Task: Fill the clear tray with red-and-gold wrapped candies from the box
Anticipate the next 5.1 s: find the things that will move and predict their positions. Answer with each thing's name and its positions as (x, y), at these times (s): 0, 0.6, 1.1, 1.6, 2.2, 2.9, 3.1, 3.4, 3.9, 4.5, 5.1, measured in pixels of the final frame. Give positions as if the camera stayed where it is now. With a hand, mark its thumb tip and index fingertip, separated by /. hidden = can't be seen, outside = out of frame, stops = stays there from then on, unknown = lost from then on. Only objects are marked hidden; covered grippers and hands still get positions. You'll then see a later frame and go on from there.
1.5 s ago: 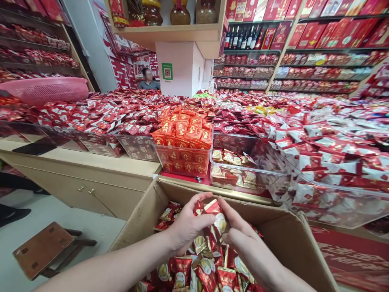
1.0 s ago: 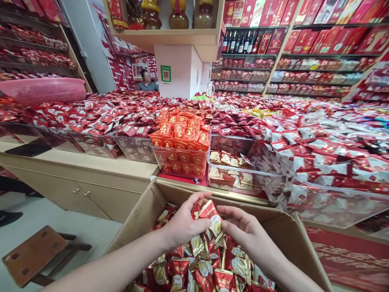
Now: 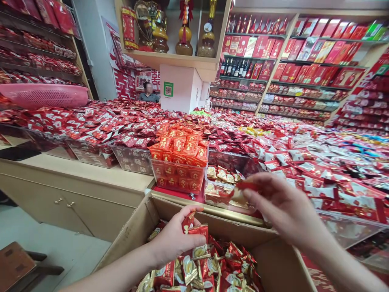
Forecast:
red-and-gold wrapped candy: (242, 192) (223, 165) (214, 176) (213, 175) (214, 173) hidden hidden hidden hidden hidden hidden
red-and-gold wrapped candy: (199, 240) (195, 235) (198, 235) (198, 234) (198, 235) (194, 223) (196, 219) (200, 222) (229, 174) hidden hidden
red-and-gold wrapped candy: (188, 222) (184, 221) (185, 223) (185, 222) (186, 223) (180, 215) (180, 213) (184, 217) (179, 213) (182, 212) (185, 214)
left hand: (207, 240)/(203, 211) (198, 235)/(198, 210) (201, 238)/(199, 215) (201, 236)/(199, 215) (198, 240)/(200, 217) (198, 225)/(193, 203) (198, 222)/(192, 201) (203, 226)/(196, 203) (186, 209)/(186, 193) (191, 215)/(191, 201) (195, 219)/(193, 204)
right hand: (242, 196)/(242, 189) (224, 168)/(227, 163) (213, 178)/(221, 173) (213, 183)/(216, 180) (210, 187)/(213, 183) (216, 171)/(218, 172) (209, 204)/(213, 203) (204, 227)/(212, 228) (233, 172)/(233, 171) (226, 187)/(225, 188) (226, 192)/(224, 192)

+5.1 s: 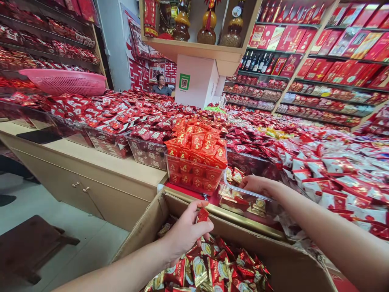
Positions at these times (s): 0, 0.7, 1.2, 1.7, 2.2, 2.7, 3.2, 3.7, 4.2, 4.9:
red-and-gold wrapped candy: (202, 216) (207, 222) (223, 229) (231, 234) (222, 232) (266, 182) hidden hidden hidden hidden
left hand: (214, 223)/(210, 206) (210, 244)/(212, 206) (228, 243)/(220, 212) (224, 228)/(225, 217) (224, 235)/(222, 221) (217, 226)/(217, 217) (215, 232)/(217, 222) (216, 241)/(219, 235) (208, 260)/(212, 255) (204, 256)/(203, 252)
right hand: (242, 195)/(241, 195) (243, 186)/(241, 187) (226, 235)/(228, 232) (239, 240)/(241, 239) (228, 240)/(229, 226) (274, 184)/(266, 180) (254, 212)/(254, 205) (251, 203)/(253, 203) (254, 203)/(257, 205) (251, 202)/(252, 204)

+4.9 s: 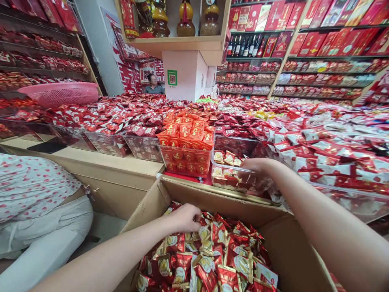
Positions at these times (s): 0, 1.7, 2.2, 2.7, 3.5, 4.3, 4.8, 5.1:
left hand: (200, 226)/(199, 224) (244, 169)/(241, 169) (242, 174)/(251, 172) (242, 177)/(251, 177) (250, 175)/(259, 172) unknown

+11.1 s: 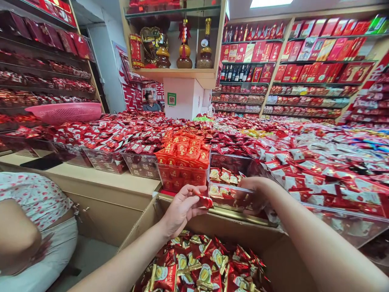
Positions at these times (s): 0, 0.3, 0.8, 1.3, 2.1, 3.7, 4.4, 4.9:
red-and-gold wrapped candy: (205, 202) (201, 204) (196, 207) (205, 210) (211, 216) hidden hidden hidden
left hand: (200, 198)/(198, 196) (196, 199)/(194, 197) (200, 213)/(200, 204) (204, 208)/(202, 204) (205, 205)/(205, 200) (208, 248)/(216, 244) (208, 278)/(213, 269) (204, 289)/(210, 268)

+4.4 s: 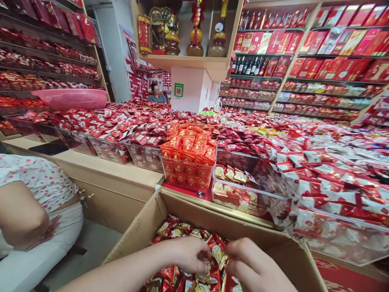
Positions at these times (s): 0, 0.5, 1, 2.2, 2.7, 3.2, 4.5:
red-and-gold wrapped candy: hidden hidden (218, 251) (242, 160) (220, 168) hidden hidden
left hand: (208, 274)/(213, 265) (203, 285)/(209, 263) (222, 265)/(225, 235) (217, 226)/(215, 221) (210, 259)/(213, 251) outside/(217, 275) (220, 261)/(223, 237)

